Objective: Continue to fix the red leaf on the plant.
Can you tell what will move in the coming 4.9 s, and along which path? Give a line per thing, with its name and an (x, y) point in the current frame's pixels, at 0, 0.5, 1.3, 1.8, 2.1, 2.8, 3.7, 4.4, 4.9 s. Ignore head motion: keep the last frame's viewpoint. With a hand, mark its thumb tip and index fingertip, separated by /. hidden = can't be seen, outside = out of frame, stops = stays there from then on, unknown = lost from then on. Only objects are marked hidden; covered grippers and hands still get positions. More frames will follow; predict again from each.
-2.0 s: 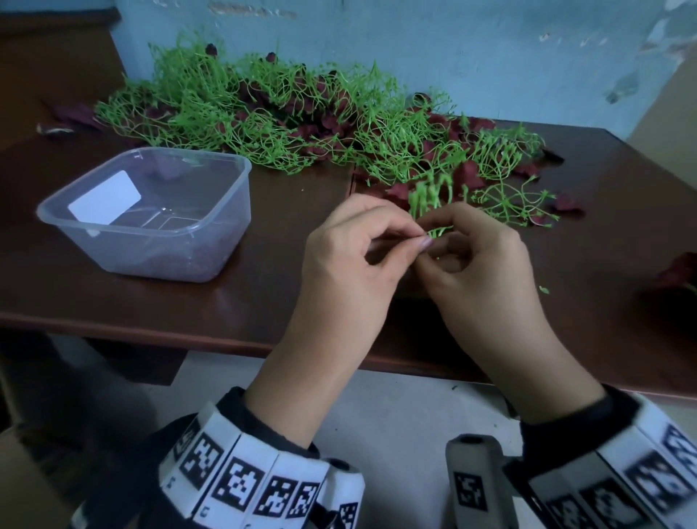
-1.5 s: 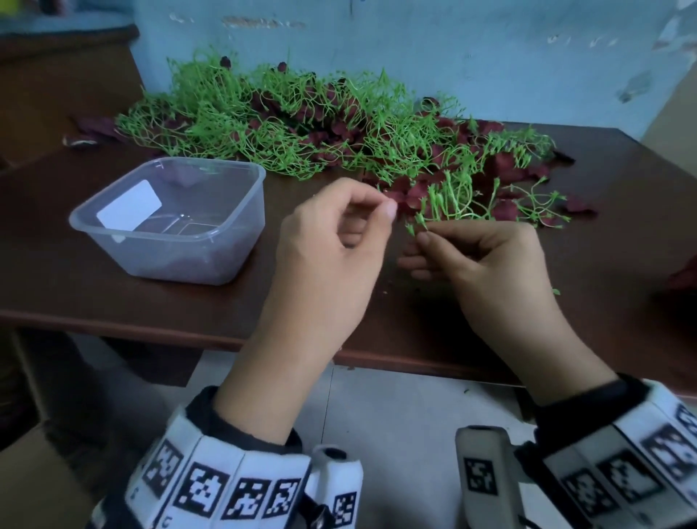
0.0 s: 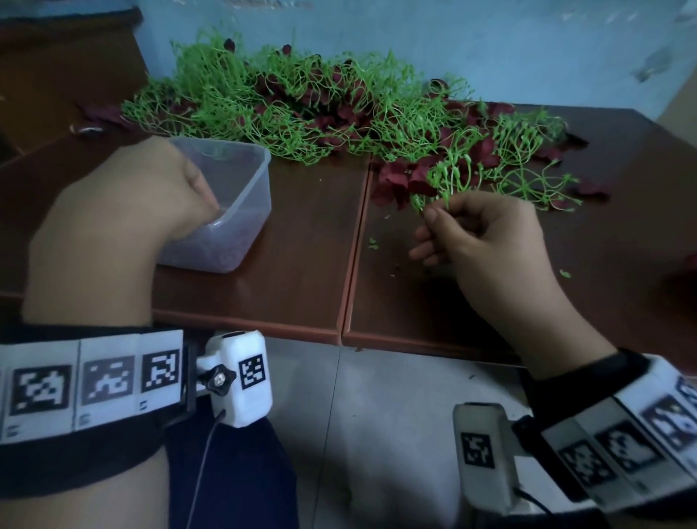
green plastic sprig with red leaves: (429, 181) (443, 182) (460, 189) (453, 195) (444, 196) (430, 197) stops
clear plastic tub: (204, 207) (178, 190) (219, 206) (215, 207) (195, 203) (221, 190) (239, 201) stops
left hand: (220, 217)/(216, 218) (222, 226)/(227, 225) (229, 196)/(247, 174) (235, 195)/(222, 205) (216, 180)/(203, 215) (278, 201)/(263, 216) (262, 167)/(271, 164) (266, 164)/(259, 186) (264, 171)/(272, 178)
right hand: (432, 211)/(423, 226) (446, 211)/(436, 223) (459, 213)/(451, 224) (452, 218)/(442, 231) (443, 222)/(435, 234) (434, 226)/(427, 238) stops

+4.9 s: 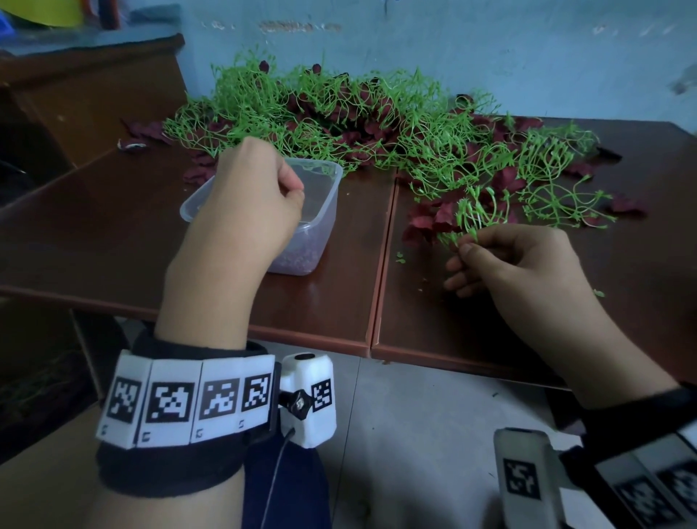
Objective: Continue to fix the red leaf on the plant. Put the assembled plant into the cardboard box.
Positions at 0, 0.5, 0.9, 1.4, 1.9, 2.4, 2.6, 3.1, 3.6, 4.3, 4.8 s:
green plastic sprig with red leaves: (456, 216) (458, 215) (458, 216) (457, 218) (456, 213) (466, 226) (472, 236) (499, 227) (496, 216) (494, 213) (490, 208)
left hand: (299, 187)/(306, 194) (312, 184)/(303, 177) (309, 183)/(298, 187) (281, 178)/(285, 168) (326, 159)/(328, 144) (449, 228)/(448, 210) (449, 241)/(454, 222) (462, 246)/(461, 233) (465, 241)/(466, 234) (479, 256)/(476, 252) (479, 252)/(473, 242)
right hand: (466, 245)/(456, 256) (466, 247)/(457, 255) (464, 248)/(456, 256) (465, 251)/(453, 255) (461, 242)/(449, 248) (467, 239)/(467, 218) (500, 240)/(492, 234) (574, 229)/(556, 237) (614, 152)/(611, 166) (545, 138)/(495, 135) (536, 146)/(512, 160)

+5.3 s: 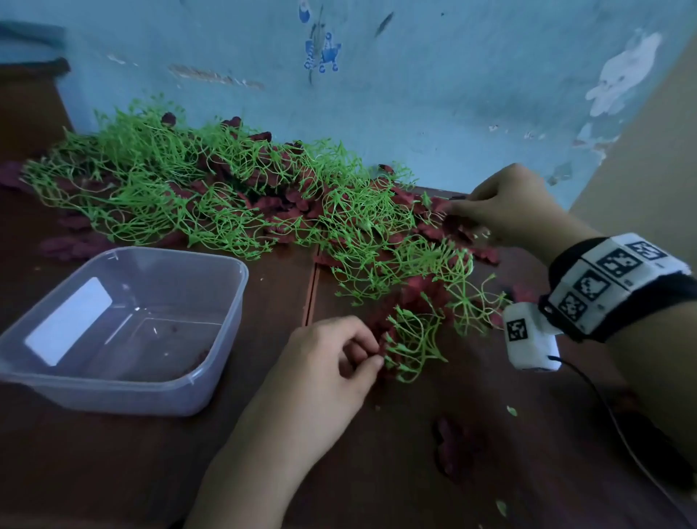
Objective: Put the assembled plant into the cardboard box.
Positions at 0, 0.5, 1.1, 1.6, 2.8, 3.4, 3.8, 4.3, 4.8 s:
green plastic sprig with red leaves: (409, 327) (411, 345) (415, 341) (417, 339) (422, 343) (425, 350) (423, 349) (418, 349) (419, 344)
dark red fabric leaf: (449, 216) (458, 308) (448, 380) (407, 386) (405, 384) (397, 391) (396, 392) (388, 400) (402, 382)
left hand: (382, 360)/(380, 359) (349, 363)/(366, 352) (371, 399)/(388, 389) (378, 395)/(370, 381) (393, 397)/(394, 403) (396, 405)/(368, 390) (389, 397)/(360, 389) (386, 393)/(385, 381) (381, 405)/(377, 362)
right hand: (445, 205)/(461, 222) (463, 313)/(486, 308) (458, 375)/(440, 384) (410, 386)/(430, 385) (413, 383)/(409, 397) (419, 392)/(410, 392) (419, 393)/(410, 403) (396, 402)/(398, 389) (400, 394)/(399, 400)

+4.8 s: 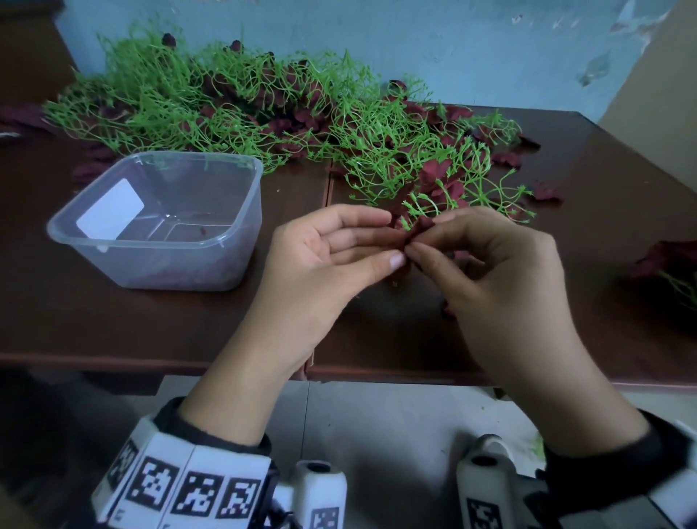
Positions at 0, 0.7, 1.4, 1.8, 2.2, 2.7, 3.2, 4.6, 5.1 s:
green plastic sprig with red leaves: (429, 202) (428, 202) (428, 200) (430, 199) (429, 198) (430, 200) (428, 210) (446, 215) (390, 176)
dark red fabric leaf: (414, 238) (416, 235) (413, 231) (410, 232) (414, 231) (420, 232) (410, 253) (476, 236) (453, 226)
left hand: (395, 263)/(389, 224) (399, 261)/(394, 217) (387, 248)/(392, 224) (387, 253)/(398, 228) (393, 258)/(403, 229) (404, 255)/(398, 227) (400, 257)/(400, 232) (419, 221)/(419, 215) (385, 213)/(387, 212)
right hand: (412, 249)/(411, 251) (418, 246)/(418, 263) (410, 256)/(413, 270) (411, 259)/(415, 264) (413, 256)/(415, 259) (411, 251)/(421, 264) (419, 256)/(414, 254) (474, 236)/(464, 257) (451, 225)/(438, 245)

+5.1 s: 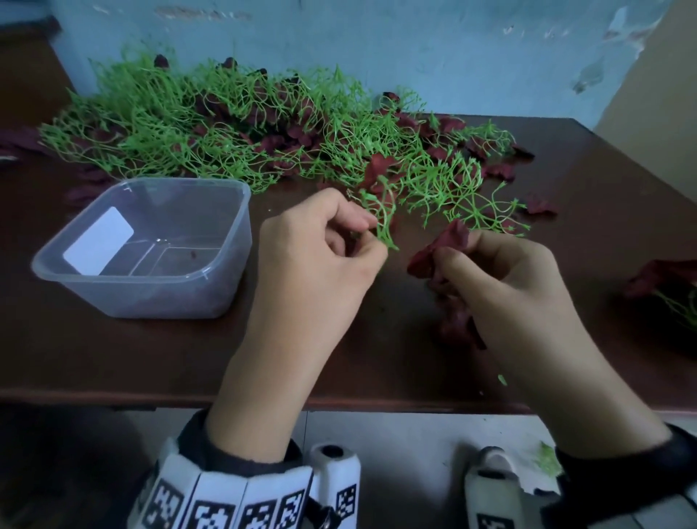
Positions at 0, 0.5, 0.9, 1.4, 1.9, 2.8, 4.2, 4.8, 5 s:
green plastic sprig with red leaves: (374, 204) (374, 221) (364, 218) (377, 212) (387, 213) (387, 216) (395, 245) stops
dark red fabric leaf: (439, 252) (420, 245) (414, 245) (433, 238) (436, 240) (418, 247) (431, 251) stops
left hand: (371, 240)/(371, 240) (372, 245)/(374, 242) (379, 249)/(378, 246) (380, 260)/(384, 250) (386, 251)/(369, 232) (396, 252)/(404, 243) (407, 267)/(411, 253) (408, 267)/(419, 256) (408, 268)/(422, 256)
right hand: (436, 251)/(425, 271) (411, 246)/(401, 259) (412, 250)/(400, 259) (428, 239)/(408, 256) (429, 239)/(417, 244) (419, 254)/(405, 258) (432, 265)/(417, 265) (444, 260)/(427, 261) (441, 262)/(423, 262)

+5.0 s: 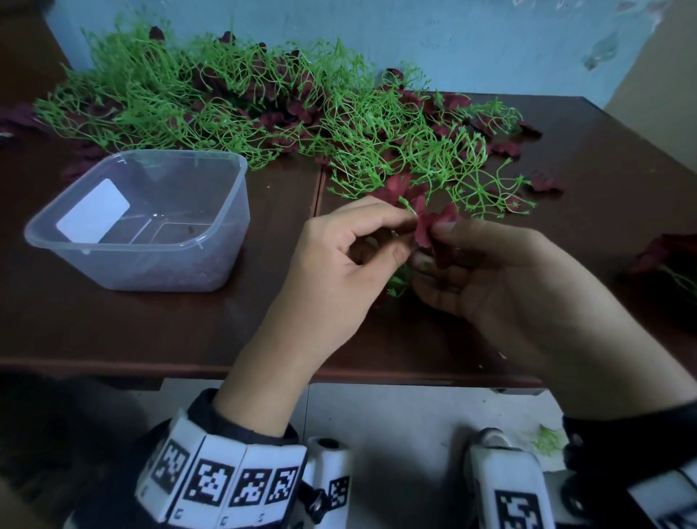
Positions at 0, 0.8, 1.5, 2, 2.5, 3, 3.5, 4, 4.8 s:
green plastic sprig with red leaves: (400, 216) (402, 218) (402, 224) (407, 205) (401, 235) (414, 222) (412, 214) (391, 208) (379, 211)
dark red fabric leaf: (433, 224) (432, 229) (424, 247) (437, 215) (393, 191) (405, 193) (397, 187) (386, 183) (368, 180)
dark red fabric leaf: (457, 306) (457, 306) (457, 306) (457, 306) (457, 306) (457, 306) (457, 306) (457, 306) (474, 284)
left hand: (408, 240)/(422, 227) (402, 245)/(351, 222) (406, 249)/(346, 222) (412, 221)/(361, 229) (396, 212)/(353, 222) (406, 234)/(373, 238) (412, 232)/(426, 216) (396, 238)/(411, 239) (381, 247)/(407, 234)
right hand: (441, 231)/(423, 231) (431, 242)/(421, 243) (426, 254)/(430, 268) (446, 228)/(425, 230) (429, 270)/(425, 240) (427, 241)/(433, 250) (425, 243)/(424, 245) (442, 242)/(444, 219) (485, 266)/(505, 264)

